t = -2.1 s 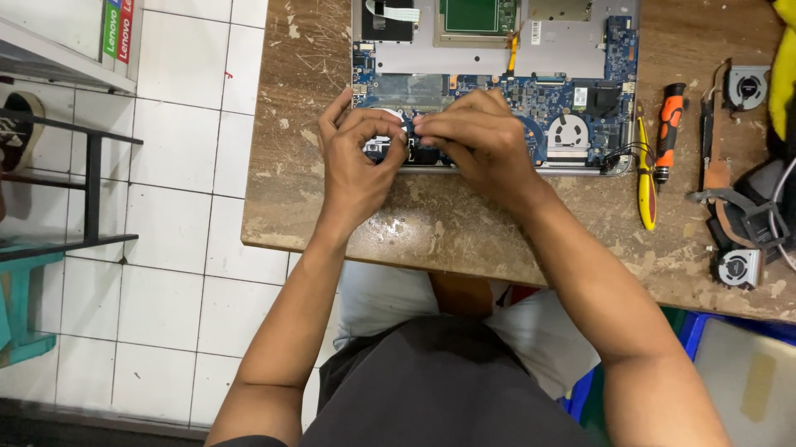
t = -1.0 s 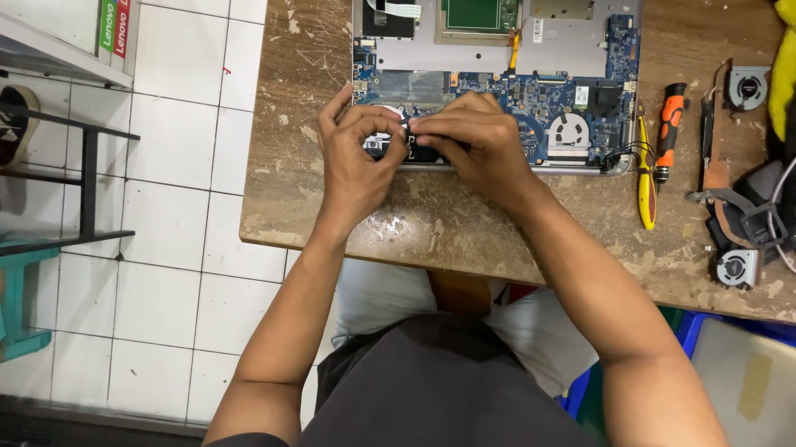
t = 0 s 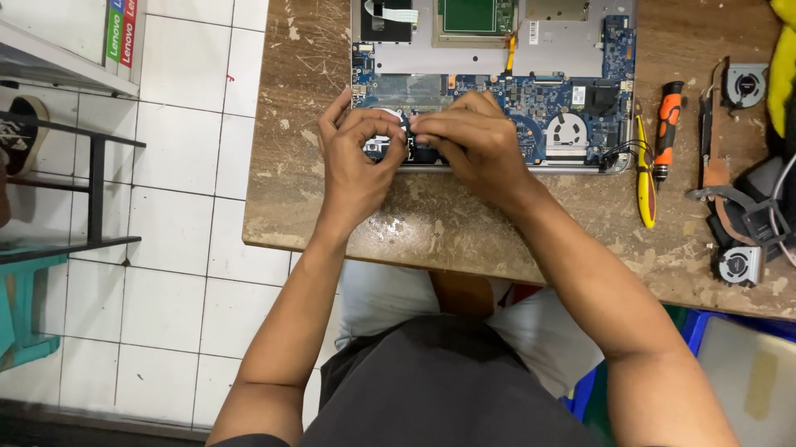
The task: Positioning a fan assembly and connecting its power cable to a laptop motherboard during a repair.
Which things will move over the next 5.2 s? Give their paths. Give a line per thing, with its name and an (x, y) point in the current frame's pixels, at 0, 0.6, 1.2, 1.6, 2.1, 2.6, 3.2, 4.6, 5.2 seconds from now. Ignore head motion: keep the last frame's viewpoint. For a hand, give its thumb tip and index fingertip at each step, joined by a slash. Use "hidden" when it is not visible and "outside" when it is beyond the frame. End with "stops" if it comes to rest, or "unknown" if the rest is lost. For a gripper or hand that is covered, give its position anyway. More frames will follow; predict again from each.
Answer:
right hand: (419, 132)/(412, 129) (413, 144)/(407, 143) (412, 140)/(408, 140) (417, 134)/(410, 132) (423, 120)/(417, 120) (406, 142)/(402, 129) stops

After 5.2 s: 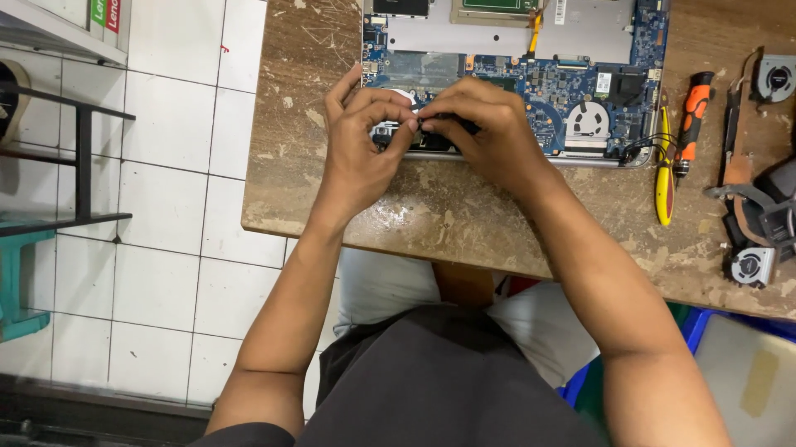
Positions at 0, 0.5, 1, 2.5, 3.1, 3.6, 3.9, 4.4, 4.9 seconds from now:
right hand: (422, 125)/(418, 111) (421, 117)/(417, 110) (422, 116)/(417, 109) (429, 113)/(425, 95) (429, 106)/(425, 89) (418, 124)/(413, 116) (420, 120)/(416, 114) (421, 122)/(417, 110) (440, 92)/(438, 86)

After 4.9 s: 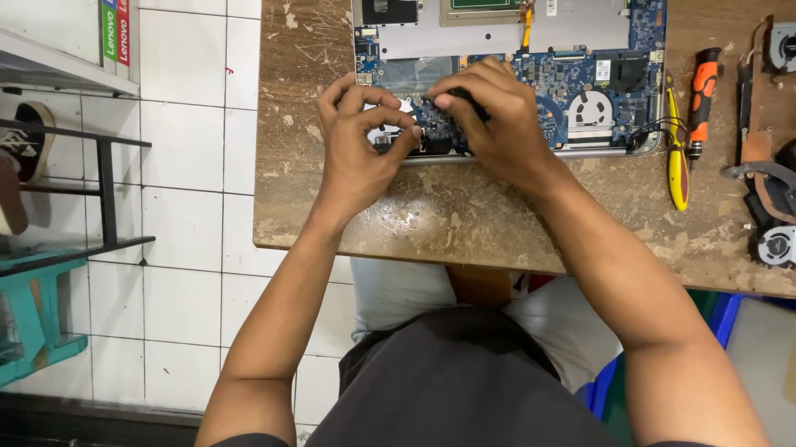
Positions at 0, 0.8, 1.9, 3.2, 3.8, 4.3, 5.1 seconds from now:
black cable with connector: (419, 133) (434, 144) (424, 141) (388, 151) (406, 144) stops
left hand: (423, 131)/(413, 127) (428, 151)/(426, 140) (425, 150)/(415, 144) (379, 159)/(372, 167) (386, 143)/(382, 141) (412, 160)/(389, 128) (405, 146)/(362, 132)
right hand: (435, 98)/(432, 93) (452, 113)/(441, 101) (453, 114)/(435, 101) (430, 144)/(442, 127) (428, 133)/(422, 112) (410, 141)/(413, 129) (410, 139)/(415, 137)

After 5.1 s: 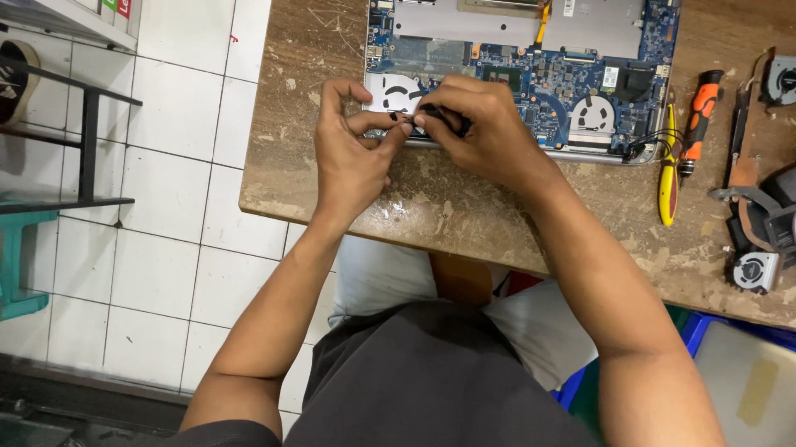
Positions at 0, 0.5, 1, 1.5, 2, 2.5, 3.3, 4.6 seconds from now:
open laptop with blue motherboard: (519, 56) (519, 56) (519, 56) (519, 56) (519, 54) (548, 40) (567, 34) (571, 40)
black cable with connector: (409, 120) (410, 123) (409, 122) (420, 135) (413, 137) (444, 132) (447, 129) (456, 106)
left hand: (408, 123)/(367, 101) (415, 135)/(381, 103) (406, 131)/(370, 98) (403, 158)/(393, 100) (397, 145)/(396, 126) (433, 137)/(433, 132) (433, 126)/(437, 123) (456, 122)/(451, 110)
right hand: (414, 116)/(419, 115) (413, 117)/(419, 112) (424, 108)/(418, 92) (432, 126)/(418, 109) (431, 128)/(419, 127) (456, 126)/(445, 120) (461, 123)/(461, 122) (463, 109)/(461, 105)

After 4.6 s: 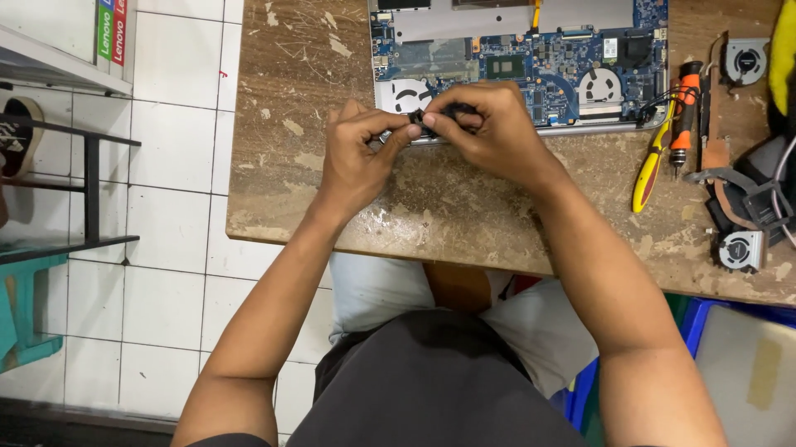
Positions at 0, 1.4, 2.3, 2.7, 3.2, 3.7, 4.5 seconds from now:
black cable with connector: (418, 120) (430, 131) (430, 135) (428, 136) (432, 131) (434, 131) (440, 127)
left hand: (419, 136)/(416, 124) (427, 133)/(425, 134) (423, 138)/(412, 152) (425, 146)/(414, 120) (431, 136)/(411, 116) (432, 135)/(410, 112) (428, 134)/(411, 102)
right hand: (425, 123)/(423, 120) (431, 131)/(430, 129) (434, 139)/(433, 137) (436, 138)/(436, 139) (437, 135)/(441, 142) (435, 136)/(435, 137) (450, 107)/(448, 110)

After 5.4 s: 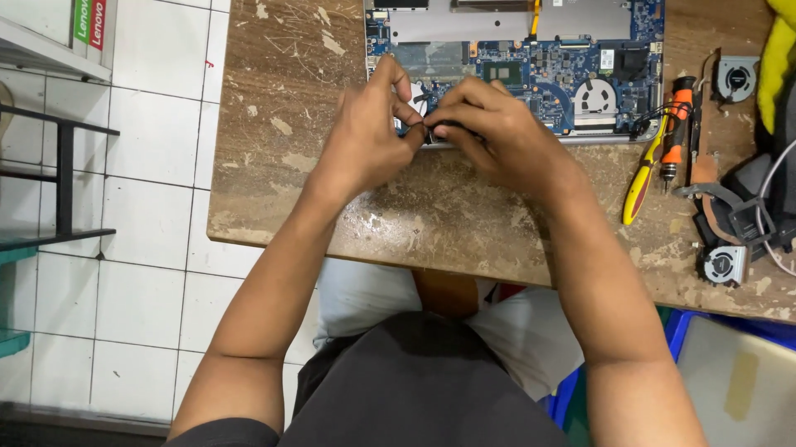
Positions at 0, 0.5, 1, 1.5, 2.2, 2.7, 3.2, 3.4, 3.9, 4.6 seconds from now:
black cable with connector: (427, 129) (427, 132) (427, 134) (430, 130) (451, 107) stops
left hand: (416, 136)/(414, 101) (418, 140)/(411, 106) (418, 134)/(411, 110) (420, 135)/(415, 115) (430, 121)/(433, 97) (439, 121)/(435, 92) (438, 114)/(439, 88) (438, 117)/(438, 89) (430, 119)/(440, 90) (431, 117)/(433, 90)
right hand: (438, 132)/(426, 120) (436, 143)/(430, 131) (437, 150)/(440, 145) (439, 134)/(436, 125) (462, 96)/(456, 91) (452, 108)/(451, 101) (452, 112)/(450, 108) (450, 113)/(446, 104) (456, 104)/(453, 103) (457, 99)/(449, 90)

